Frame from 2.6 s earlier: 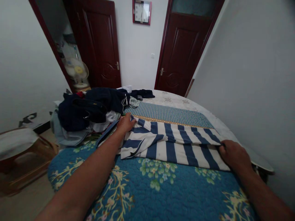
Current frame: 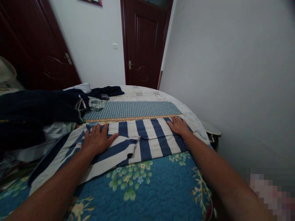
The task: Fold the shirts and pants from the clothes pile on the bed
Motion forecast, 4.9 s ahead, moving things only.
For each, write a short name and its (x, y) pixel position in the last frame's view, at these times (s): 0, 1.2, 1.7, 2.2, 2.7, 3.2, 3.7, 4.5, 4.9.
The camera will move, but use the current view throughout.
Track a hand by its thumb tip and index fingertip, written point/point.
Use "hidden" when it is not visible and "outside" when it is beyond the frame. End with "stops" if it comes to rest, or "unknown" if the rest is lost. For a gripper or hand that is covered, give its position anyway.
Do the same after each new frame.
left hand: (116, 134)/(106, 125) (117, 149)/(113, 136) (112, 150)/(107, 137) (110, 151)/(107, 137) (111, 151)/(107, 138) (97, 147)/(103, 139) (92, 145)/(98, 143) (92, 146)/(101, 142) (95, 139)/(95, 134)
right hand: (167, 121)/(170, 118) (148, 137)/(150, 128) (185, 125)/(189, 123) (146, 131)/(146, 124) (172, 117)/(174, 115) (166, 123)/(165, 116) (110, 170)/(111, 170) (116, 143)/(114, 141) (126, 134)/(127, 133)

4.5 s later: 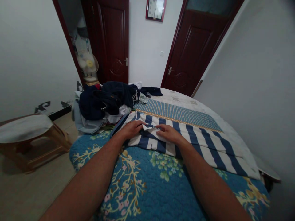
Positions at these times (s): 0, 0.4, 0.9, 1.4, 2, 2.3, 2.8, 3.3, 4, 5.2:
blue and white striped shirt: (171, 138) (171, 136) (170, 135) (170, 135) (170, 135) (170, 135) (170, 135) (170, 135) (180, 134) (179, 135)
left hand: (143, 126)/(147, 126) (143, 122)/(143, 119) (155, 130)/(155, 124) (151, 132)/(147, 121) (144, 134)/(139, 123) (154, 120)/(154, 114) (155, 120)/(151, 114) (154, 119)/(147, 113) (155, 116)/(152, 111) (156, 126)/(154, 125)
right hand: (158, 131)/(155, 129) (164, 128)/(164, 127) (153, 133)/(157, 124) (177, 139)/(183, 132) (218, 147)/(226, 145) (204, 136)/(208, 130) (174, 126)/(175, 120) (211, 134)/(214, 130) (256, 150)/(247, 143) (244, 147)/(244, 151)

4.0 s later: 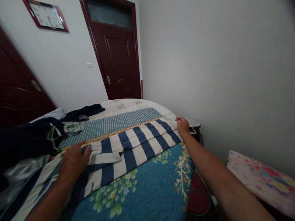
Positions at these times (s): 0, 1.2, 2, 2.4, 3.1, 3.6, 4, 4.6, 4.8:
blue and white striped shirt: (118, 152) (115, 155) (110, 158) (111, 158) (99, 164) (99, 164) (99, 164) (94, 167) (94, 167)
left hand: (90, 146)/(87, 141) (97, 157)/(98, 155) (97, 157)/(98, 155) (97, 157)/(99, 155) (96, 158)/(99, 155) (96, 158)/(99, 156) (96, 158)/(99, 156) (143, 159)/(141, 147) (142, 160)/(138, 149)
right hand: (180, 121)/(176, 118) (173, 124)/(174, 126) (173, 132)/(172, 127) (164, 124)/(165, 124) (138, 144)/(137, 143) (133, 146)/(132, 145) (129, 148)/(130, 147) (139, 139)/(140, 132) (137, 137)/(139, 130)

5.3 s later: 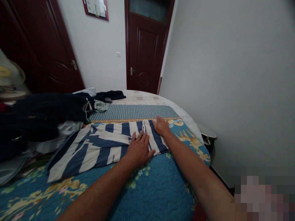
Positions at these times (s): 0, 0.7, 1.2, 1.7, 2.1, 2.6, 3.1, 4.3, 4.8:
blue and white striped shirt: (116, 142) (116, 142) (116, 142) (116, 142) (116, 142) (116, 142) (117, 143) (99, 148) (101, 147)
left hand: (155, 150)/(150, 137) (159, 158)/(162, 146) (152, 158)/(156, 157) unknown
right hand: (153, 122)/(156, 118) (163, 149)/(164, 138) (160, 139)/(159, 131) (151, 122)/(155, 121) (156, 129)/(158, 125) (168, 141)/(170, 133) (167, 130)/(166, 132) (132, 137)/(132, 128) (130, 127)/(134, 124)

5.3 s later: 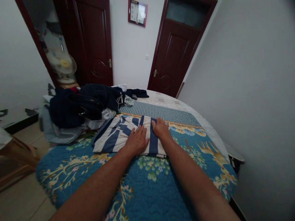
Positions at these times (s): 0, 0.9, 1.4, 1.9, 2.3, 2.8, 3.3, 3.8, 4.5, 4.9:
blue and white striped shirt: (133, 134) (133, 134) (133, 134) (131, 135) (133, 136) (136, 136) (165, 136) (162, 136) (149, 134) (153, 135)
left hand: (148, 139)/(147, 129) (149, 139)/(147, 129) (150, 141)/(146, 129) (143, 137)/(144, 129) (113, 120)/(111, 117) (113, 129)/(113, 129) (146, 131)/(142, 135) (145, 128)/(142, 132) unknown
right hand: (153, 122)/(157, 119) (159, 138)/(161, 129) (158, 120)/(159, 120) (159, 131)/(159, 131) (158, 133)/(159, 133) (161, 130)/(162, 129) (187, 127)/(188, 125) (178, 122)/(182, 118) (149, 128)/(146, 126) (150, 131)/(150, 124)

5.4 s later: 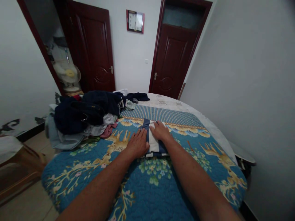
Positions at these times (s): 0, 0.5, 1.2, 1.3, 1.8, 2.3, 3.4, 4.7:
left hand: (147, 144)/(147, 131) (147, 143)/(146, 131) (157, 135)/(157, 127) (157, 132)/(156, 126) (155, 127)/(151, 121) (151, 153)/(150, 138) (153, 157)/(154, 139) (149, 128)/(147, 123)
right hand: (151, 126)/(154, 123) (154, 121)/(156, 119) (154, 148)/(158, 136) (154, 149)/(158, 136) (154, 151)/(157, 138) (157, 148)/(159, 137) (160, 122)/(163, 120) (167, 141)/(170, 132)

